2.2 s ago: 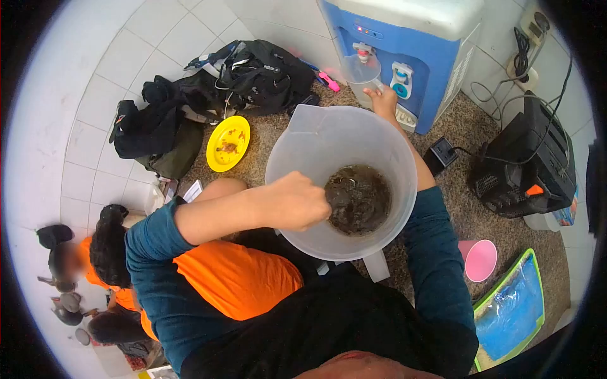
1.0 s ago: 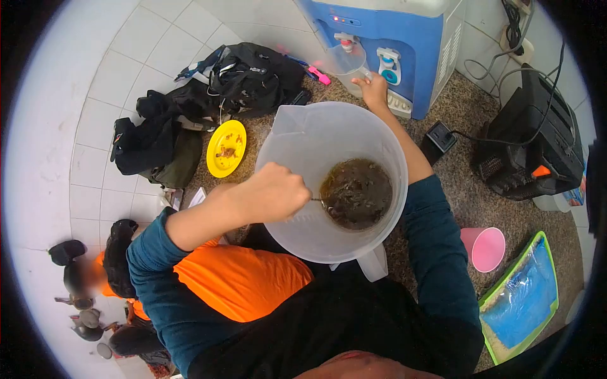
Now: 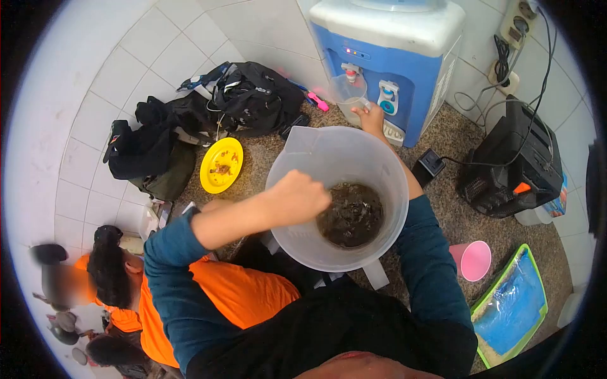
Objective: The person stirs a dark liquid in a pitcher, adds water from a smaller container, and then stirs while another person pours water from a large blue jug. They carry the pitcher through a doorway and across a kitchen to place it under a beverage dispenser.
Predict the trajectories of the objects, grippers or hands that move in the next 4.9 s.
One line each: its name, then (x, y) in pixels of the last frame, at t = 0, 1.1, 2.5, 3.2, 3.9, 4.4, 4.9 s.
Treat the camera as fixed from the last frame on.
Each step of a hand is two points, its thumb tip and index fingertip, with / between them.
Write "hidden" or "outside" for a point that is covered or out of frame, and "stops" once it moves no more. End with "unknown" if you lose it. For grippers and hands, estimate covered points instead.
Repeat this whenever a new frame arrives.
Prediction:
small clear measuring jug: (350, 96) (351, 96) (390, 160) (372, 185) (386, 193) (558, 302) hidden
long twisted metal bar spoon: (331, 197) (334, 204) (302, 225) (285, 216) (338, 215) hidden hidden
left hand: (313, 201)/(309, 199) (316, 201)/(310, 197) (294, 223)/(291, 216) (262, 190)/(261, 186) (321, 212)/(317, 211) (335, 226)/(333, 221) (335, 195)/(334, 189)
right hand: (350, 108)/(364, 113) (351, 109)/(364, 113) (427, 160)/(447, 136) (427, 180)/(419, 155) (419, 218)/(418, 215) (536, 292)/(542, 290) unknown

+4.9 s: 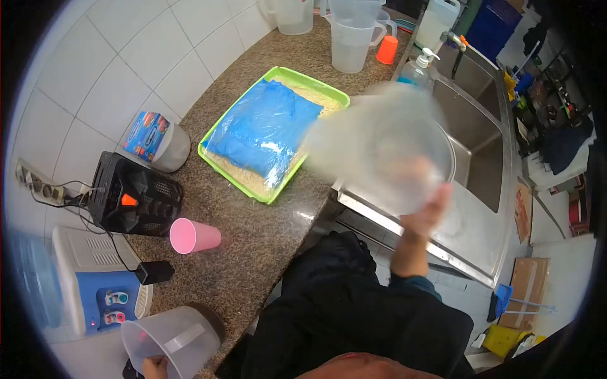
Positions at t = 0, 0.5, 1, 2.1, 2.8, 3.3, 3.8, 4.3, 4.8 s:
large translucent plastic pitcher: (175, 341) (175, 341) (175, 341) (168, 339) (255, 373) (399, 371) (453, 325) (470, 312) (495, 325)
small clear measuring jug: (379, 147) (495, 176) (231, 228) (230, 241) stops
long twisted metal bar spoon: hidden hidden (161, 349) hidden hidden outside (478, 333) (494, 323) (505, 340)
left hand: (160, 354)/(158, 353) (161, 363)/(163, 363) (156, 356)/(156, 356) (163, 372)/(161, 371) outside outside/(453, 378) (482, 329)/(480, 326) (498, 319)/(494, 318) (508, 338)/(506, 337)
right hand: (448, 189)/(415, 162) (483, 203)/(472, 193) (256, 227)/(262, 232) (182, 334)/(179, 326) outside/(224, 371) outside (455, 361)/(441, 368) (481, 346)/(470, 354) (497, 353)/(489, 363)

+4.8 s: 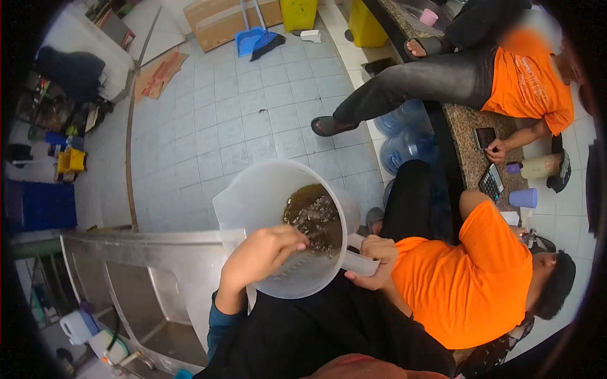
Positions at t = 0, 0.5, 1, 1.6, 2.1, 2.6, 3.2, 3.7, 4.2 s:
large translucent plastic pitcher: (289, 227) (255, 93) (187, 31) outside outside (106, 37) (116, 63) (127, 59) (105, 60)
long twisted metal bar spoon: (309, 245) (269, 99) (182, 29) outside outside (116, 20) outside (143, 5) hidden
left hand: (302, 242)/(302, 239) (259, 97)/(261, 100) (178, 29)/(180, 32) outside outside (118, 7)/(124, 9) outside outside (120, 5)/(124, 17)
right hand: (346, 271)/(369, 268) (302, 105)/(329, 104) (209, 7)/(224, 11) outside outside (89, 58)/(92, 59) (80, 91)/(85, 93) (88, 87)/(93, 89) (68, 101)/(68, 110)

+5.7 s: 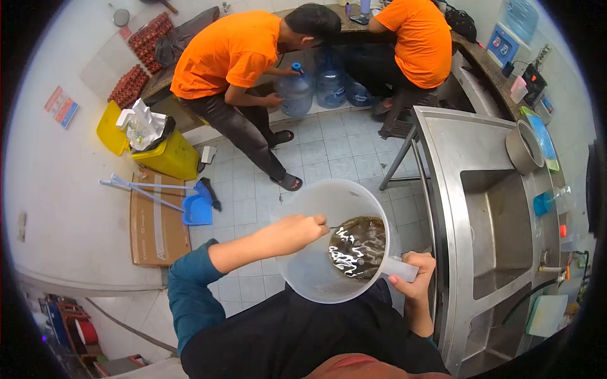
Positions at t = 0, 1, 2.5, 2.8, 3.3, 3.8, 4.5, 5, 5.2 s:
large translucent plastic pitcher: (337, 242) (324, 229) (311, 227) (318, 227) (331, 231) (347, 221) (337, 159) (341, 174) (339, 183)
long twisted metal bar spoon: (334, 228) (325, 241) (319, 236) (315, 235) (329, 241) (343, 228) (329, 143) (335, 173) (334, 185)
left hand: (315, 236)/(324, 233) (314, 256)/(312, 251) (314, 242)/(314, 237) (305, 241)/(305, 235) (320, 245)/(320, 240) (336, 235)/(330, 234) (323, 141)/(322, 144) (332, 167)/(331, 171) (332, 179)/(330, 183)
right hand: (388, 277)/(406, 276) (370, 263)/(391, 265) (350, 257)/(374, 259) (359, 261)/(381, 262) (371, 262)/(393, 265) (393, 243)/(408, 246) (371, 149)/(376, 159) (370, 170)/(371, 177) (366, 179)/(364, 183)

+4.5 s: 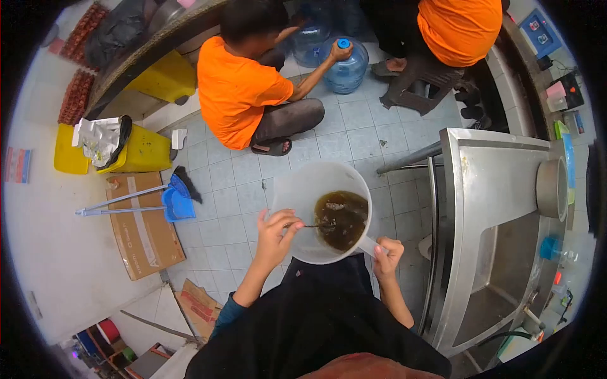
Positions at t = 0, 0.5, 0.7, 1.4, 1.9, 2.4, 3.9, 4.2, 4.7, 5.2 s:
large translucent plastic pitcher: (324, 212) (333, 188) (331, 183) stops
long twisted metal bar spoon: (311, 226) (324, 203) (323, 199) (334, 200) (329, 194) (332, 196) (332, 199) stops
left hand: (301, 225)/(299, 226) (319, 196)/(318, 200) (320, 192)/(318, 196) (333, 202)/(332, 201) (328, 193)/(327, 193) (331, 199)/(330, 196) stops
right hand: (375, 247)/(380, 253) (370, 196)/(370, 205) (363, 185)/(360, 190) (361, 174)/(359, 176) (361, 194)/(362, 194) (337, 206)/(339, 208) (339, 201)/(339, 201) stops

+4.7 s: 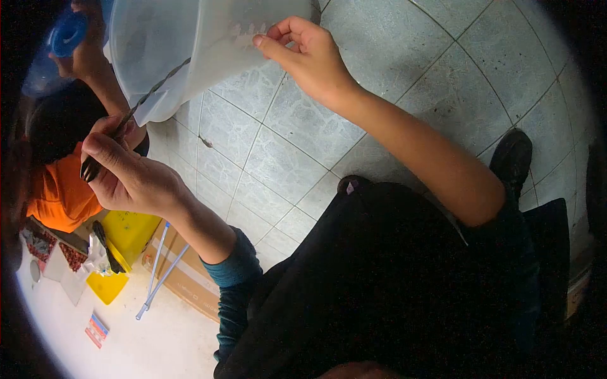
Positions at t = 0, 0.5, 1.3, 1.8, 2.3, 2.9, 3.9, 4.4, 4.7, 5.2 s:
long twisted metal bar spoon: (141, 100) (140, 110) (78, 152) (127, 129) (135, 124) (134, 100) (151, 105) hidden hidden hidden
left hand: (93, 139)/(106, 118) (94, 147)/(115, 123) (62, 154)/(76, 144) (101, 130)/(121, 127) (117, 137)/(125, 129) (129, 111)/(139, 125) (149, 113)/(151, 124) (146, 109)/(151, 119) (148, 109)/(149, 109) (150, 127)/(154, 112)
right hand: (257, 44)/(267, 40) (257, 44)/(267, 43) (259, 43)/(289, 65) (254, 42)/(281, 70) (254, 43)/(280, 70) (248, 40)/(273, 71) (250, 49)/(254, 80) (257, 49)/(251, 55) (256, 53)/(247, 65) (265, 44)/(256, 55)

